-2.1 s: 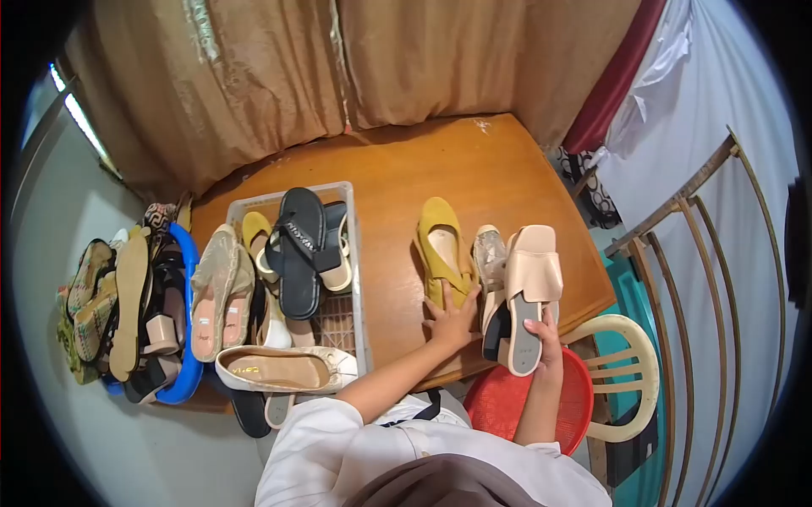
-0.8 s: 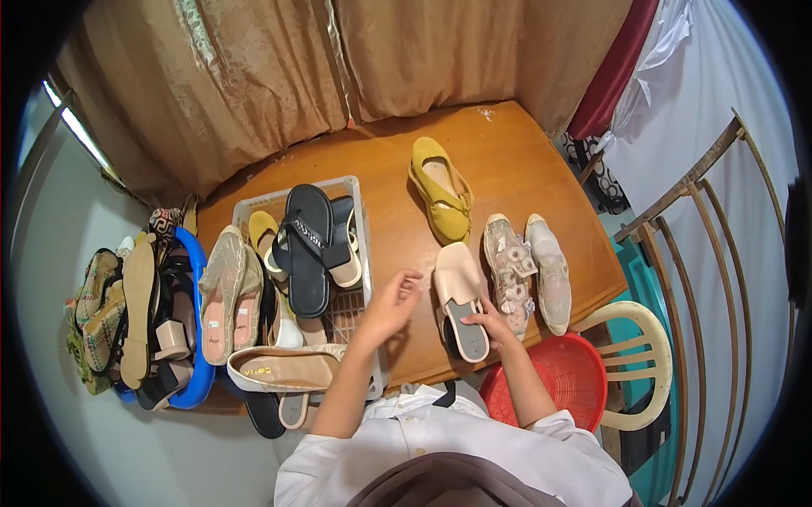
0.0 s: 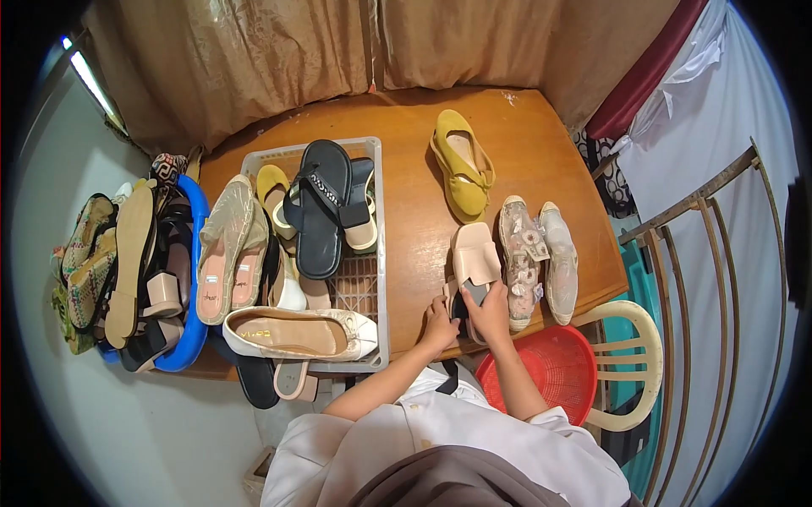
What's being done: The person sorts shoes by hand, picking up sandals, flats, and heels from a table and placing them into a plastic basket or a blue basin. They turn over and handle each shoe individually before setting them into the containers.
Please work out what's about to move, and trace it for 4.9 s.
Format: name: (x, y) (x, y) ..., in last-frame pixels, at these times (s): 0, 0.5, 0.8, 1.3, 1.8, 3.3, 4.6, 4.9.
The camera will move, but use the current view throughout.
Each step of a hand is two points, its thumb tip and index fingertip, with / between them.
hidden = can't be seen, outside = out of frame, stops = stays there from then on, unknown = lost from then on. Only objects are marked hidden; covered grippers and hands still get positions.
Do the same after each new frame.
white ballet flat with bow: (301, 333) (301, 333) (301, 333) (301, 333) (296, 332) (277, 270) (282, 265) (290, 262)
black flip-flop with studded strap: (321, 208) (321, 208) (321, 208) (321, 208) (321, 208) (321, 208) (321, 208) (347, 192)
cream strappy heel with black insole: (360, 205) (360, 205) (360, 205) (360, 205) (360, 205) (458, 168) (446, 202) (449, 211)
left hand: (456, 320)/(444, 299) (456, 322)/(447, 301) (472, 316)/(453, 287) (357, 320)/(359, 304) (300, 358)/(296, 351) (273, 304)/(260, 302) (340, 269)/(320, 246) (340, 241)/(326, 229)
right hand: (466, 292)/(495, 280) (487, 272)/(495, 268) (479, 269)/(503, 245) (456, 276)/(464, 247) (423, 274)/(421, 245) (526, 198)/(501, 188) (523, 226)/(499, 214) (530, 234)/(505, 222)

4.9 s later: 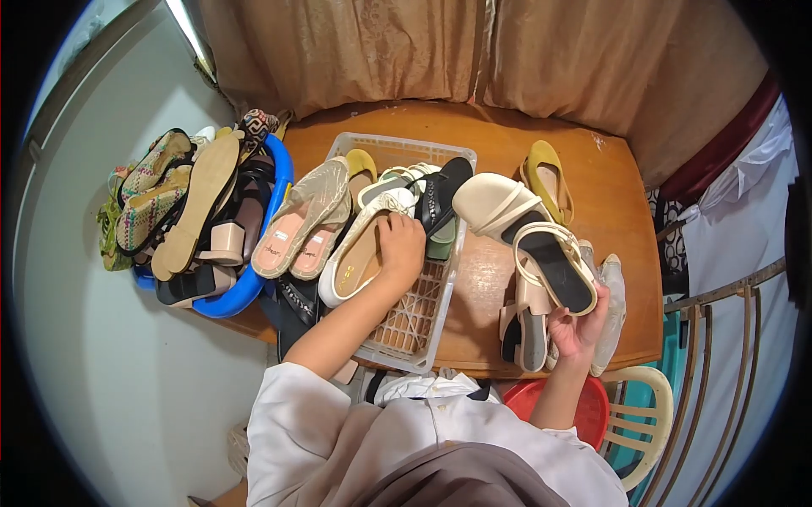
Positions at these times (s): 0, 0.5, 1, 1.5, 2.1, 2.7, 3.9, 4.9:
white ballet flat with bow: (363, 247) (302, 148) (301, 175) (355, 238) (380, 244) (383, 228) (404, 248) (404, 248)
black flip-flop with studded strap: (439, 198) (352, 123) (357, 165) (415, 184) (387, 228) stops
cream strappy heel with black insole: (528, 241) (548, 247) (529, 242) (538, 250) (539, 253) (538, 253) (542, 252) (549, 258)
white strappy heel with grey insole: (396, 183) (396, 183) (396, 183) (396, 183) (396, 183) (396, 183) (377, 178) (393, 184)
left hand: (418, 241)/(407, 226) (336, 169)/(318, 171) (345, 189)/(330, 181) (403, 266)/(404, 231) (375, 234)/(368, 194) (374, 209)/(365, 164) (393, 202)/(386, 193) (381, 207)/(393, 171)
right hand: (597, 283)/(580, 267) (608, 291)/(592, 275) (592, 282)/(575, 266) (600, 290)/(581, 275) (600, 293)/(582, 277) (600, 292)/(584, 277) (602, 293)/(584, 276) (609, 301)/(593, 286)

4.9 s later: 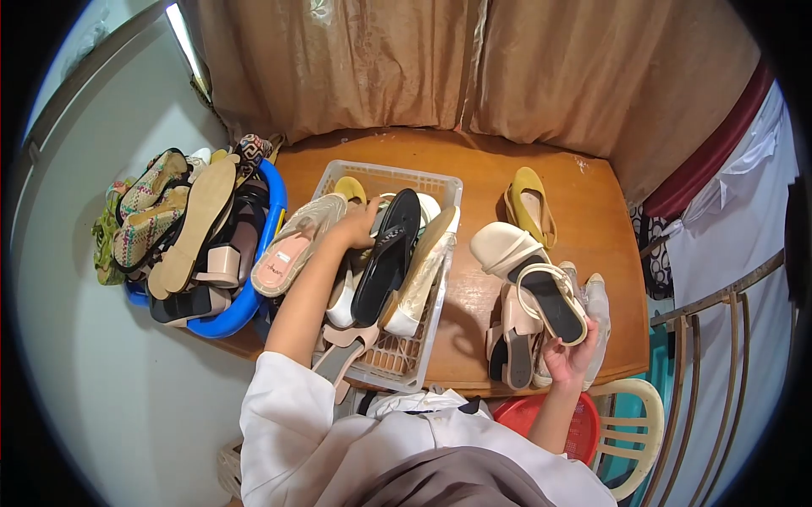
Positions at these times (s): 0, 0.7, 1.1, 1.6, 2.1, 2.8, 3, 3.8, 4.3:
cream strappy heel with black insole: (532, 280) (533, 287) (515, 292) (490, 291) (496, 286) (494, 302) (494, 312) (482, 330) (483, 331)
white strappy heel with grey insole: (383, 213) (340, 199) (299, 197) (450, 272) (450, 279) (464, 278) (469, 282) (477, 295) (473, 296)
left hand: (371, 234)/(382, 199) (320, 222)/(311, 200) (274, 252)/(292, 237) (407, 320)/(411, 285) (421, 339)/(419, 299) (426, 348)/(428, 311) (430, 334)/(436, 307) (446, 333)/(451, 297) (461, 334)/(471, 305)
right hand: (591, 318)/(575, 305) (578, 322)/(575, 304) (564, 292)/(560, 263) (526, 238)/(514, 211) (536, 206)/(514, 195) (534, 217)/(512, 207) (536, 219)/(511, 211) (540, 246)/(512, 220) (530, 243)/(502, 223)

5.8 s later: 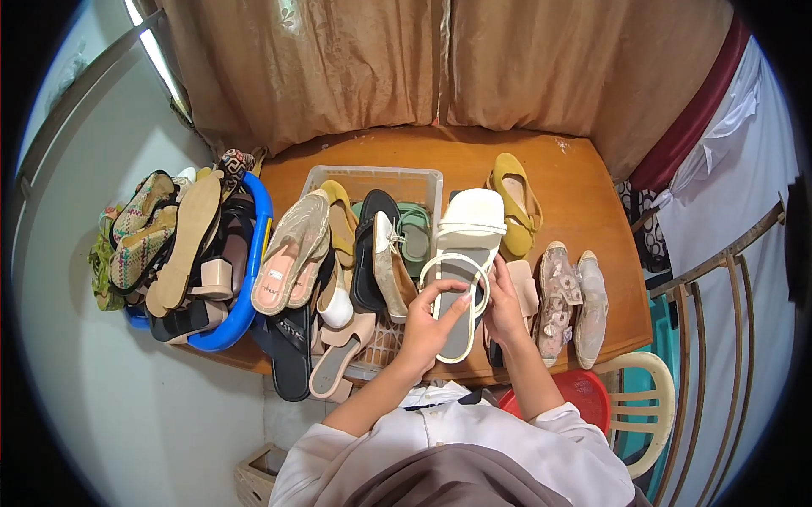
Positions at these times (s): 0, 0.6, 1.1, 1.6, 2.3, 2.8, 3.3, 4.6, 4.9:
white ballet flat with bow: (392, 266) (392, 266) (392, 266) (392, 266) (392, 266) (392, 266) (392, 266) (377, 274) (377, 274)
cream strappy heel with black insole: (486, 289) (484, 292) (453, 227) (450, 227) (458, 273) (453, 247) stops
white strappy heel with grey insole: (464, 270) (462, 273) (473, 276) (468, 270) (476, 244) (470, 228) (473, 230) (465, 230) (465, 230)
left hand: (467, 299)/(464, 288) (465, 300)/(464, 292) (478, 302)/(475, 296) (465, 296)/(465, 288) (420, 291)/(418, 279) (376, 298)/(375, 292) (378, 301)/(379, 296) (302, 296)/(269, 267) (308, 295)/(280, 252)
right hand: (484, 274)/(488, 250) (482, 279)/(478, 259) (483, 283)/(474, 274) (481, 282)/(477, 266) (480, 244)/(473, 244) (471, 227)/(467, 229) (475, 231)/(493, 225) (394, 295)/(404, 291) (395, 294)/(405, 292)

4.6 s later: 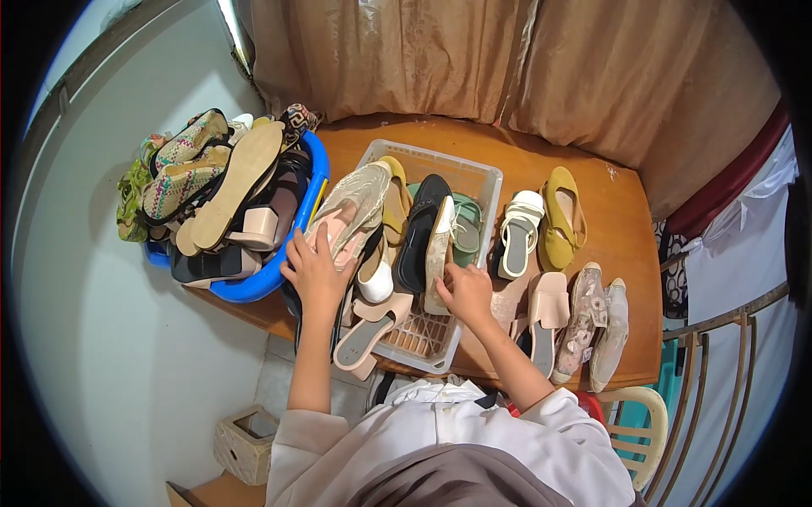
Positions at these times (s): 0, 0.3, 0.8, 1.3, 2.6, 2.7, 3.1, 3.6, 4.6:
white ballet flat with bow: (439, 253) (439, 254) (441, 254) (452, 250) (460, 251) (444, 251) hidden hidden hidden
black flip-flop with studded strap: (420, 233) (420, 233) (420, 233) (420, 233) (405, 225) (406, 230) (448, 228) (455, 228) (450, 255)
pair of lace mules with pink insoles: (349, 213) (353, 208) (353, 173) (396, 185) (360, 161) (360, 160) (380, 218) stops
left hand: (347, 263)/(321, 226) (352, 263)/(334, 214) (349, 229)/(333, 191) (378, 234)/(367, 201) (380, 205)/(374, 217) (378, 204)/(372, 218) (434, 262)/(426, 263) (433, 238)/(416, 217) (416, 252)/(411, 230)
right hand: (439, 280)/(449, 278) (440, 280)/(450, 280) (442, 280)/(450, 280) (454, 277)/(461, 280) (459, 281)/(464, 270) (456, 279)/(461, 265) (466, 256)/(475, 214) (458, 246)/(505, 202) (476, 255)/(489, 215)

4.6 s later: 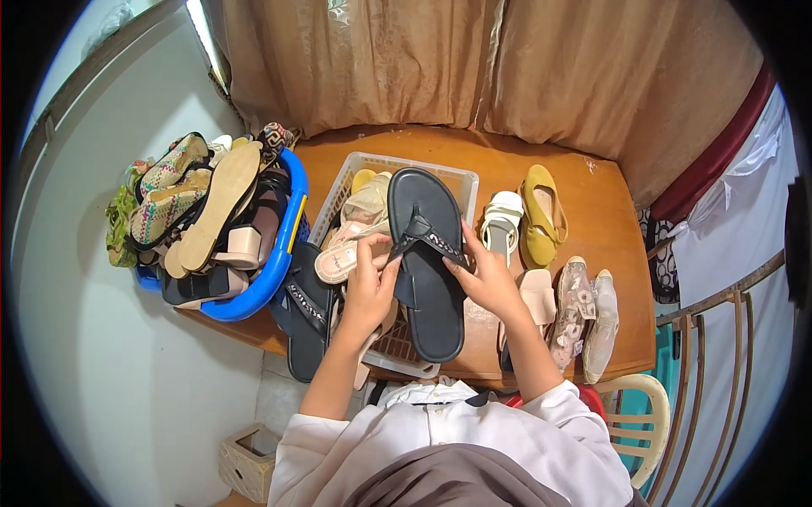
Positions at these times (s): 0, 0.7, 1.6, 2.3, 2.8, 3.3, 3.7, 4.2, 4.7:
black flip-flop with studded strap: (426, 261) (430, 259) (409, 265) (416, 269) (419, 273) (422, 275) (418, 252) (417, 260) (415, 260)
left hand: (394, 261)/(386, 239) (400, 259)/(394, 238) (375, 274)/(383, 236) (378, 277)/(387, 242) (379, 285)/(392, 245) (380, 285)/(396, 248) (392, 254)/(380, 231) (405, 275)/(388, 249) (324, 290)/(319, 280)
right hand: (453, 259)/(463, 219) (433, 249)/(448, 217) (442, 286)/(434, 255) (482, 229)/(481, 186) (449, 266)/(444, 223) (475, 228)/(480, 188) (433, 281)/(446, 236) (448, 253)/(436, 247) (438, 252)/(437, 241)

